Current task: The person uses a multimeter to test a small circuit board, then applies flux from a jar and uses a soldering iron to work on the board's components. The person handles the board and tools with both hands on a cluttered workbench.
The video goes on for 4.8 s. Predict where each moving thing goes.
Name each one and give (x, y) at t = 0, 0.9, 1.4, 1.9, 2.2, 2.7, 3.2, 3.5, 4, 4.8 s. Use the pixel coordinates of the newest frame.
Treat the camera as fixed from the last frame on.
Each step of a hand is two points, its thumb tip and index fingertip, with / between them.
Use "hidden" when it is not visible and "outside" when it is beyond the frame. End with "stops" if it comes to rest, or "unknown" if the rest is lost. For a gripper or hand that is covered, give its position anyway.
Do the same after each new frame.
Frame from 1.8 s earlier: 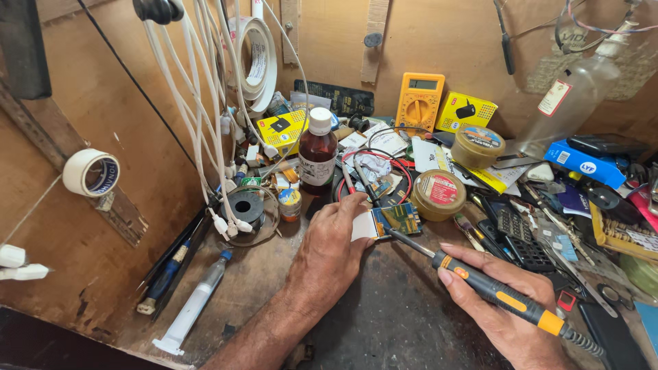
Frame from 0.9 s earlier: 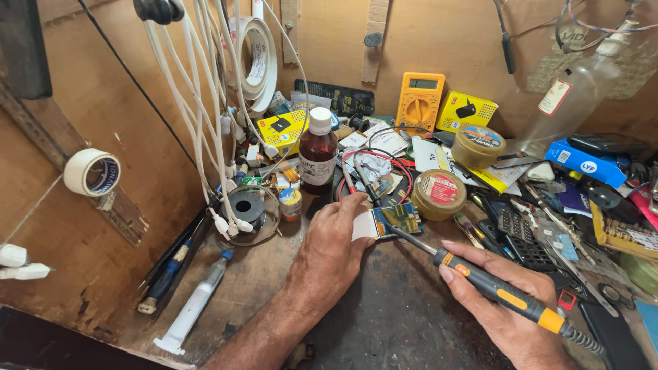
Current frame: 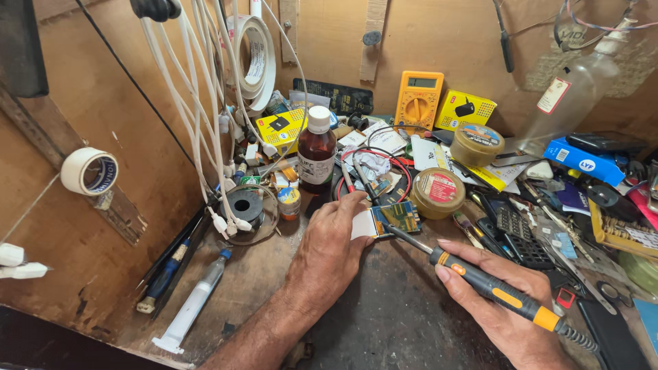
grey and orange soldering iron: (479, 282) (483, 284) (483, 284) (484, 285) (484, 285) (483, 291) (484, 289) (483, 291) stops
right hand: (447, 274)/(447, 256) (448, 276)/(451, 248) (449, 277)/(451, 252) (449, 278)/(451, 253) (450, 277)/(452, 252) (449, 285)/(451, 269) stops

